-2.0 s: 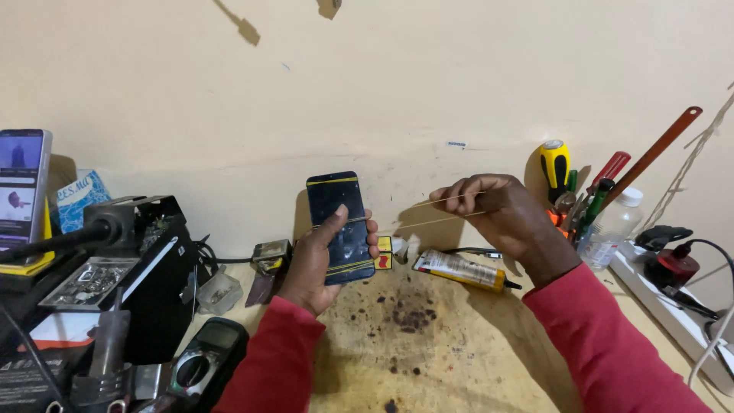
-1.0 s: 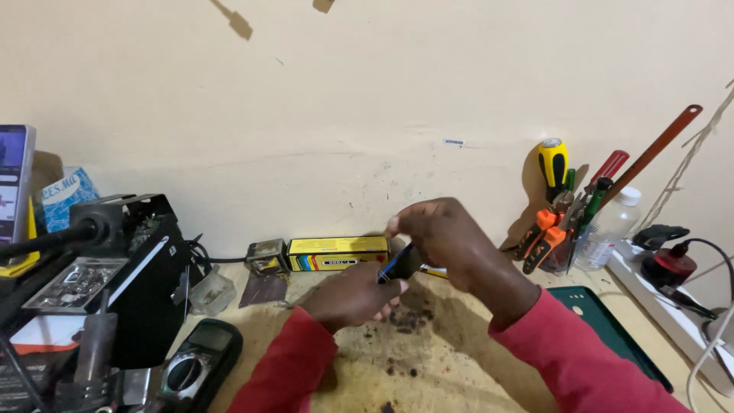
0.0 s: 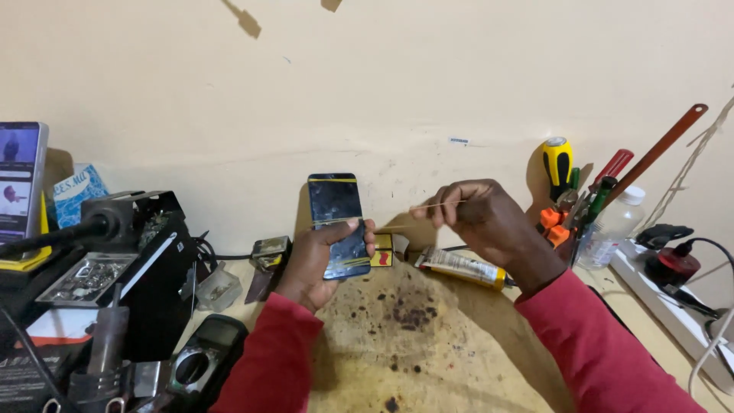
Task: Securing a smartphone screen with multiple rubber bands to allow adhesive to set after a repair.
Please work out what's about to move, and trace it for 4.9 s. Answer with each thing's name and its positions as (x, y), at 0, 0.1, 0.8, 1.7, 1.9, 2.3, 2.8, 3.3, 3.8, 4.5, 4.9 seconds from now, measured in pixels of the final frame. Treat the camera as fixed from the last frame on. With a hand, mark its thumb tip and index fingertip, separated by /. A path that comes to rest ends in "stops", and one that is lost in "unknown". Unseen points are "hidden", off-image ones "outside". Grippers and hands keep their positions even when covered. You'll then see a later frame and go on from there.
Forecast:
blue smartphone: (339, 226) (345, 228) (395, 277) (345, 225) (358, 234) (357, 234) (350, 230) (368, 246) (396, 266) (376, 236) (358, 236)
yellow rubber band: (396, 218) (394, 224) (387, 270) (358, 226) (380, 235) (389, 232) (387, 233) (383, 251) (392, 246) (362, 246) (371, 234)
left hand: (363, 228)/(368, 221) (363, 226)/(369, 219) (415, 283)/(415, 291) (372, 237)/(373, 228) (386, 244)/(384, 234) (387, 241)/(386, 233) (372, 236)/(379, 227) (392, 247)/(398, 245) (396, 276)/(387, 272) (393, 268)/(390, 246) (386, 247)/(372, 228)
right hand: (443, 216)/(447, 224) (455, 229)/(456, 235) (437, 226)/(421, 237) (386, 249)/(381, 226) (423, 229)/(421, 219) (447, 222)/(425, 222) (440, 215)/(419, 220) (413, 237)/(421, 240) (407, 227)/(399, 233) (387, 261)/(363, 240) (402, 242)/(396, 218)

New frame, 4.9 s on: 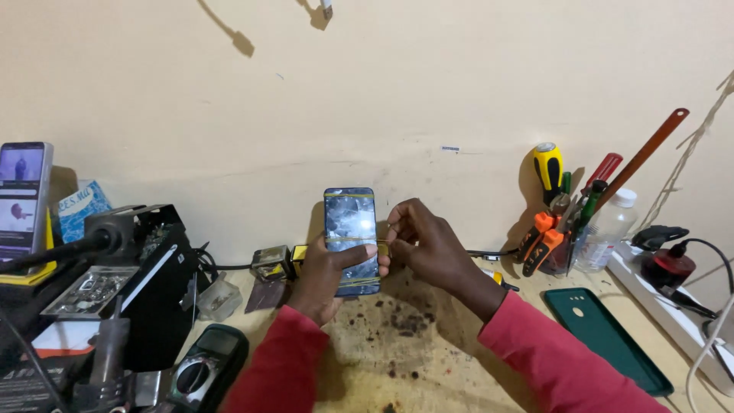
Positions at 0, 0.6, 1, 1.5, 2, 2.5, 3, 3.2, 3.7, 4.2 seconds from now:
blue smartphone: (352, 241) (349, 240) (360, 247) (362, 252) (363, 255) (367, 255) (374, 257) (369, 258) (362, 257) (357, 252)
yellow rubber band: (366, 239) (361, 235) (363, 244) (361, 251) (366, 252) (367, 251) (375, 256) (370, 254) (375, 254) (358, 249)
left hand: (379, 251)/(367, 232) (358, 229)/(364, 229) (385, 249)/(375, 234) (390, 254)/(372, 218) (381, 255)/(371, 214) (360, 234)/(383, 233) (355, 234)/(383, 232) (358, 229)/(386, 227) (378, 240)/(377, 237) (379, 244)/(367, 230)
right hand: (397, 246)/(390, 222) (397, 233)/(399, 210) (383, 244)/(384, 235) (381, 240)/(378, 236) (378, 245)/(378, 236) (371, 245)/(372, 244) (414, 217)/(413, 220) (411, 221)/(406, 224) (400, 234)/(390, 237) (384, 242)/(381, 238)

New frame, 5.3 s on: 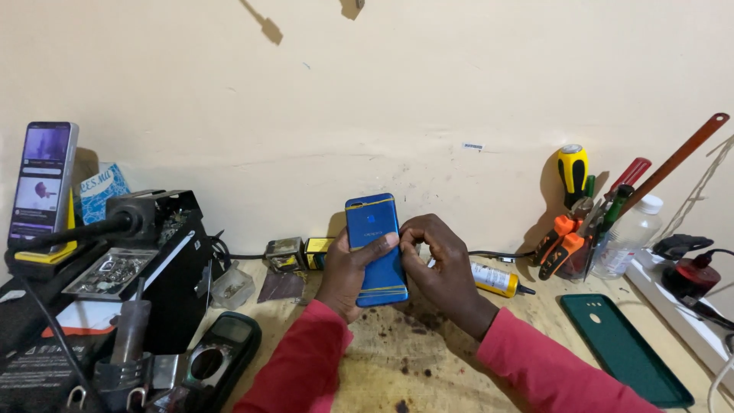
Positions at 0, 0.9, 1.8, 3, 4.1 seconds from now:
blue smartphone: (376, 249) (375, 247) (373, 248) (370, 250) (283, 215)
yellow rubber band: (374, 244) (373, 244) (370, 243) (367, 243) (284, 213)
left hand: (402, 238)/(386, 224) (401, 235)/(381, 219) (395, 239)/(381, 220) (394, 240)/(385, 230) (240, 183)/(304, 179)
right hand: (404, 239)/(403, 245) (404, 234)/(399, 236) (400, 245)/(392, 235) (399, 246)/(391, 240) (307, 274)/(321, 277)

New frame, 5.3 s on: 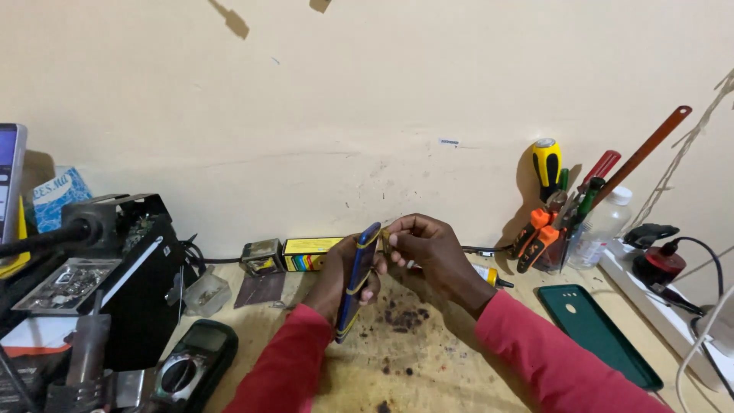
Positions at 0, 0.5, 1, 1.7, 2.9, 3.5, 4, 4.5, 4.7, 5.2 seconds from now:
blue smartphone: (358, 281) (351, 272) (355, 278) (360, 280) (352, 276) (351, 280) (334, 273) (348, 279) (355, 281) (346, 275)
yellow rubber band: (354, 290) (351, 279) (355, 287) (359, 291) (349, 290) (347, 294) (332, 284) (345, 292) (352, 296) (342, 289)
left hand: (369, 238)/(382, 240) (376, 234)/(375, 237) (378, 235)/(375, 240) (379, 237)/(379, 240) (366, 239)/(369, 239) (365, 237)/(371, 240) (345, 239)/(360, 236) (372, 242)/(369, 245) (376, 249)/(375, 248) (363, 240)/(361, 237)
right hand: (393, 241)/(388, 234) (396, 237)/(392, 230) (394, 231)/(390, 237) (390, 236)/(387, 239) (392, 230)/(388, 238) (382, 239)/(379, 247) (398, 234)/(394, 239) (395, 236)/(391, 238) (403, 230)/(399, 228) (401, 245)/(392, 230)

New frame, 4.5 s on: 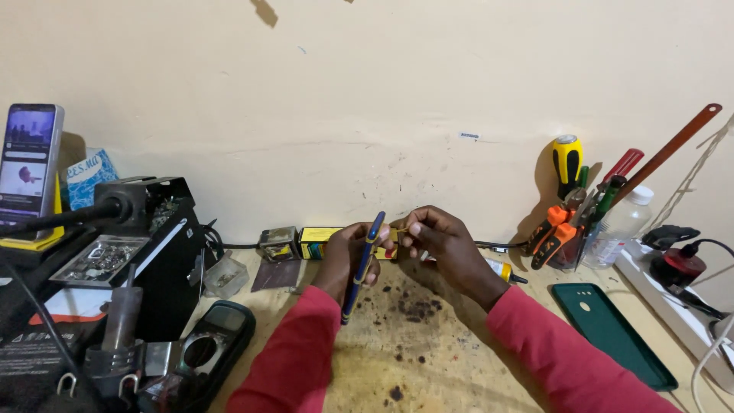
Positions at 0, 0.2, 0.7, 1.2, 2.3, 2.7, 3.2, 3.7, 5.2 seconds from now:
blue smartphone: (362, 267) (369, 269) (360, 263) (361, 266) (366, 271) (366, 269) (353, 265) (360, 262) (380, 231)
yellow rubber band: (359, 280) (365, 284) (355, 277) (356, 281) (363, 279) (364, 276) (353, 264) (360, 261) (379, 232)
yellow rubber band: (398, 232) (405, 232) (397, 222) (396, 222) (401, 255) (401, 245) (429, 240) (410, 245) (408, 237)
left hand: (387, 232)/(383, 235) (391, 239)/(389, 238) (379, 229)/(376, 227) (384, 232)/(382, 228) (388, 232)/(398, 243) (369, 238)/(396, 238) (370, 223)/(391, 241) (343, 220)/(363, 244) (418, 248)/(380, 225)
right hand: (411, 226)/(406, 228) (419, 221)/(414, 219) (416, 236)/(408, 220) (410, 235)/(401, 226) (396, 237)/(393, 231) (408, 236)/(403, 241) (409, 230)/(387, 213) (394, 249)/(384, 232) (401, 231)/(408, 236)

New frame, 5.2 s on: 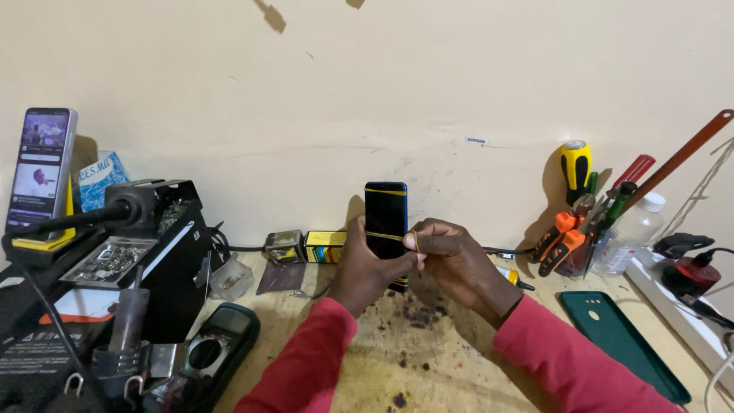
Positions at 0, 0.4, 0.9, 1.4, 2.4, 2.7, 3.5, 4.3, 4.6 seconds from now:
blue smartphone: (387, 235) (384, 232) (396, 235) (393, 237) (399, 243) (393, 240) (384, 251) (387, 276) (401, 294)
yellow rubber band: (385, 236) (384, 234) (396, 237) (393, 240) (399, 244) (402, 246) (391, 251) (389, 277) (411, 300)
yellow rubber band: (415, 242) (417, 236) (423, 238) (421, 237) (394, 226) (405, 222) (389, 226) (402, 252) (420, 266)
left hand: (425, 254)/(387, 229) (420, 251)/(370, 213) (407, 240)/(399, 208) (401, 231)/(403, 216) (410, 234)/(415, 248) (397, 231)/(403, 238) (393, 236)/(404, 237) (399, 248)/(422, 262) (427, 282)/(426, 304)
right hand: (407, 235)/(415, 241) (414, 230)/(407, 227) (418, 234)/(410, 229) (418, 225)/(408, 225) (406, 242)/(410, 220) (427, 231)/(423, 225) (409, 248)/(395, 233) (422, 244)/(418, 247) (438, 226)/(429, 227)

